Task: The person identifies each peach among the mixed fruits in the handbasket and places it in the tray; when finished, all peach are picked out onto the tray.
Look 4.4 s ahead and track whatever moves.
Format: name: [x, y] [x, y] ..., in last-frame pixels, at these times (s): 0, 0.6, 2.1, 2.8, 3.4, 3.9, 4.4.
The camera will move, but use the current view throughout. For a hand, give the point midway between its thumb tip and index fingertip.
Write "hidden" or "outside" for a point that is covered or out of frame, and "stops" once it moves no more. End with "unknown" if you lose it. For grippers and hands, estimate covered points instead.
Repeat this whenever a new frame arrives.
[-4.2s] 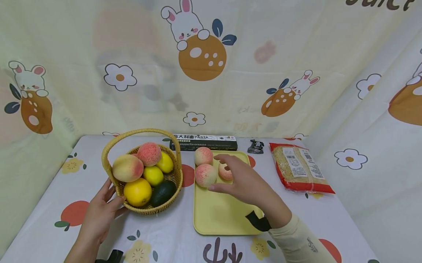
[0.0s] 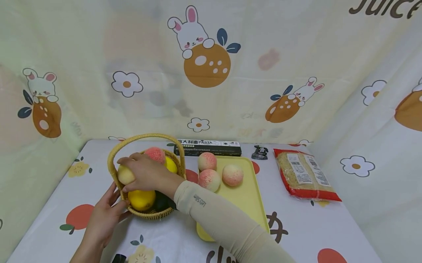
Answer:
large yellow peach with red blush: [129, 174] [129, 175] [163, 179] [199, 182] [218, 189] [239, 197] [251, 200]
right hand: [130, 175] [132, 175] [165, 178] [200, 183] [218, 187] [237, 194] [249, 197]

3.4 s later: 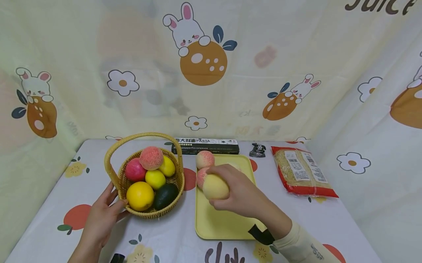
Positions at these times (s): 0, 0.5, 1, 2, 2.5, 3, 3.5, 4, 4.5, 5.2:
large yellow peach with red blush: [216, 187] [237, 195] [249, 198] [245, 194] [248, 193] [252, 192] stops
right hand: [216, 185] [235, 192] [247, 195] [245, 189] [248, 188] [252, 187] [256, 184] [255, 184] [241, 188] [206, 182]

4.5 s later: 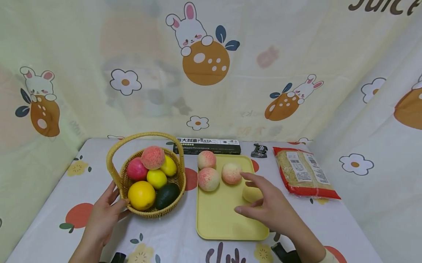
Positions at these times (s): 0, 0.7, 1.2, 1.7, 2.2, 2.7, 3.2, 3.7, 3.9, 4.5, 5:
pink-red speckled peach: [153, 158] [153, 158] [153, 158] [153, 158] [153, 158] [150, 158] [149, 159] [150, 158] [150, 159] [147, 167] [151, 173]
right hand: [242, 188] [208, 182] [184, 174] [162, 172] [155, 163] [151, 157] [152, 158] [155, 157] [154, 159] [151, 165] [153, 172]

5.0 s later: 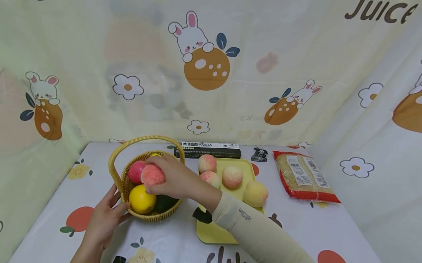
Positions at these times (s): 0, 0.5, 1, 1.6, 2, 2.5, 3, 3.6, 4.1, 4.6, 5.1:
pink-red speckled peach: [153, 176] [173, 182] [196, 188] [223, 196] [229, 206] [223, 209] [214, 206] [216, 205] [221, 204] [227, 205] [230, 195]
right hand: [155, 175] [173, 179] [195, 185] [220, 192] [227, 202] [222, 205] [215, 201] [217, 200] [223, 199] [231, 203] [240, 208]

